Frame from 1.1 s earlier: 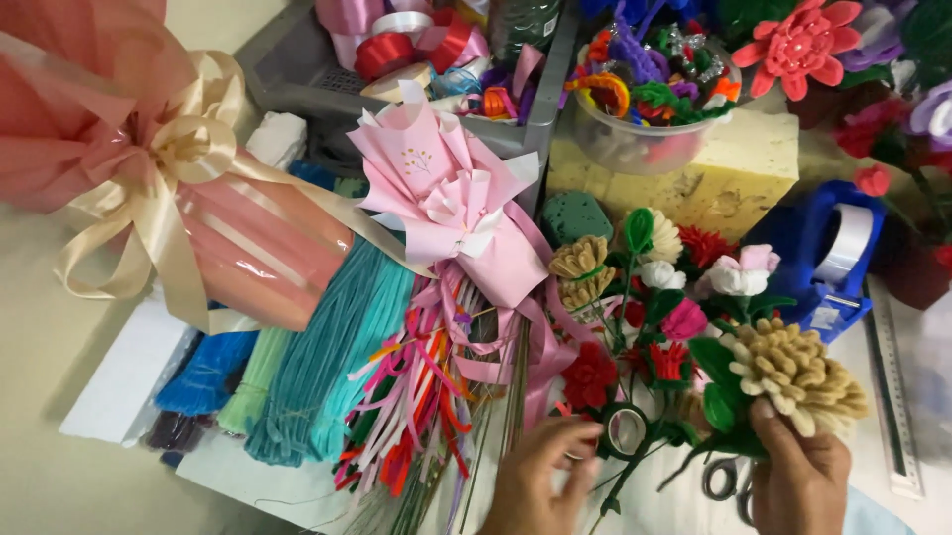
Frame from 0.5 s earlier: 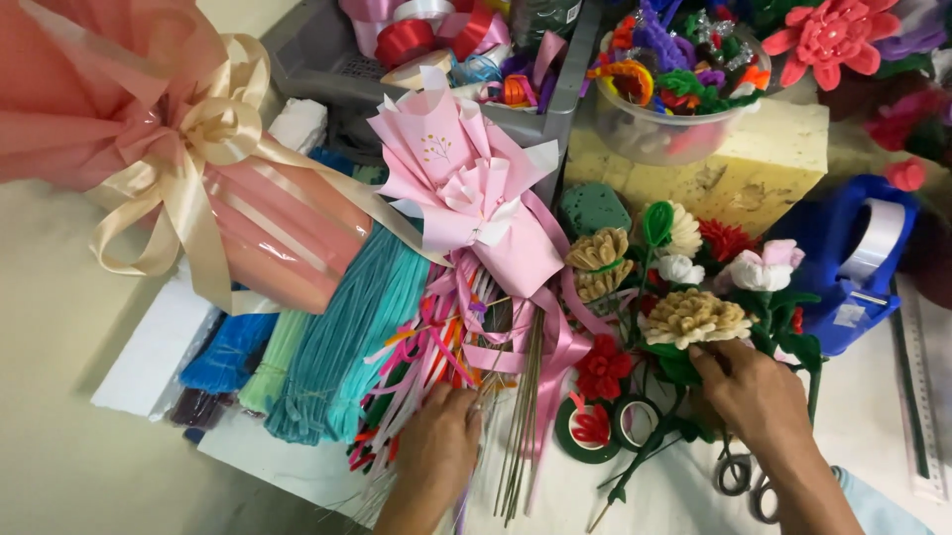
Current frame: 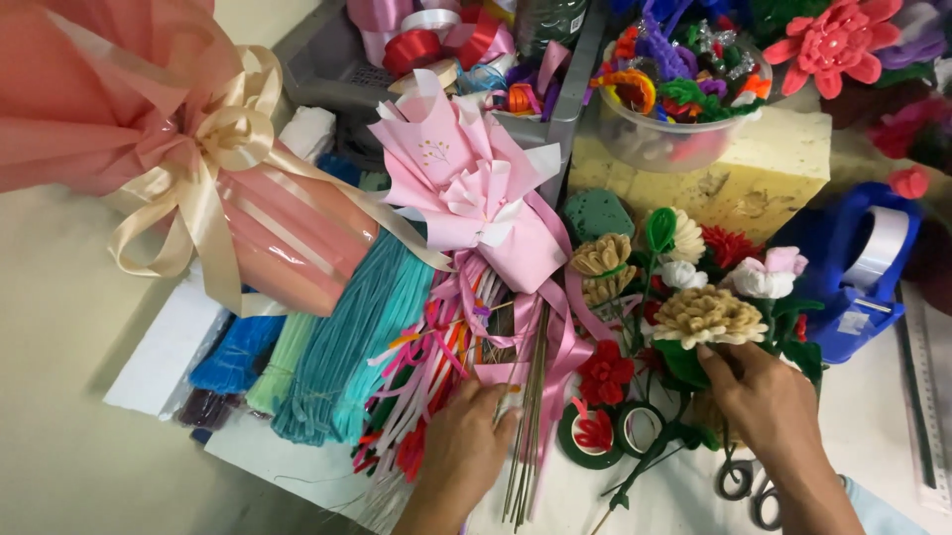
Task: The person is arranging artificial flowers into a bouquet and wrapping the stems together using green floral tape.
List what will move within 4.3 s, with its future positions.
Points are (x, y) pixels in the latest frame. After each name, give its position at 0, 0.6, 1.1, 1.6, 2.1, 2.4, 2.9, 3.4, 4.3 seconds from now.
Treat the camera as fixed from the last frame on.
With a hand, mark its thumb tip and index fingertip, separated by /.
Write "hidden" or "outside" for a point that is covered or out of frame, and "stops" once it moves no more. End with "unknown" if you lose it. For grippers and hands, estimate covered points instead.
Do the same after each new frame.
large beige pipe-cleaner flower with green leaves: (708, 320) (689, 307) (689, 307) (704, 313) stops
pink satin bouquet ribbon: (561, 348) (561, 348) (561, 348) (553, 299) (545, 324) (551, 329) (543, 324) (562, 310) (573, 327)
left hand: (519, 410)/(510, 390) (448, 345)/(451, 315) (442, 325)/(448, 325) (435, 337)/(445, 327) (415, 348)/(433, 337) (411, 347)/(428, 333) (387, 451)/(385, 427) (474, 397)/(474, 384) (469, 444)/(479, 422)
right hand: (707, 351)/(710, 355) (692, 336)/(696, 344) (720, 323)/(739, 332) (511, 375)/(496, 325) (556, 323)/(561, 319) (567, 331)/(561, 332) (550, 333)/(533, 313) (564, 347)/(551, 340) (549, 451)/(552, 422)

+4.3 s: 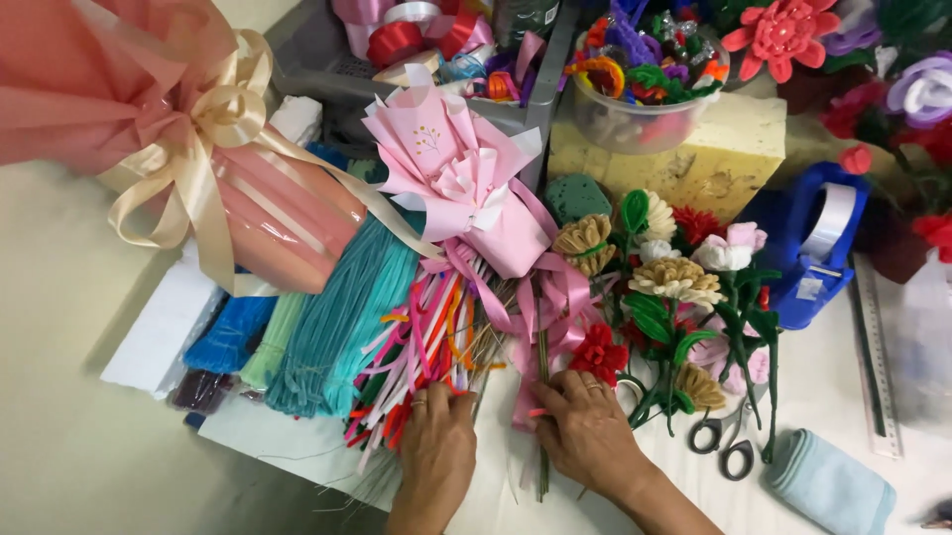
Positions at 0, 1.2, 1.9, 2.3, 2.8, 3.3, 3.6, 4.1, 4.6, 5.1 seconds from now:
left hand: (460, 416)/(469, 395) (459, 501)/(443, 493) (455, 464)/(451, 458) (403, 468)/(400, 466) (413, 488)/(406, 486) (403, 484)/(403, 477) (408, 486)/(409, 482) (407, 489)/(401, 485) (410, 488)/(409, 473) (422, 493)/(407, 475)
right hand: (536, 418)/(538, 392) (486, 419)/(468, 396) (491, 433)/(473, 404) (490, 432)/(472, 399) (489, 423)/(470, 406) (461, 457)/(432, 436) (467, 456)/(432, 430) (465, 461)/(426, 436) (463, 462)/(427, 436) (498, 443)/(480, 420)

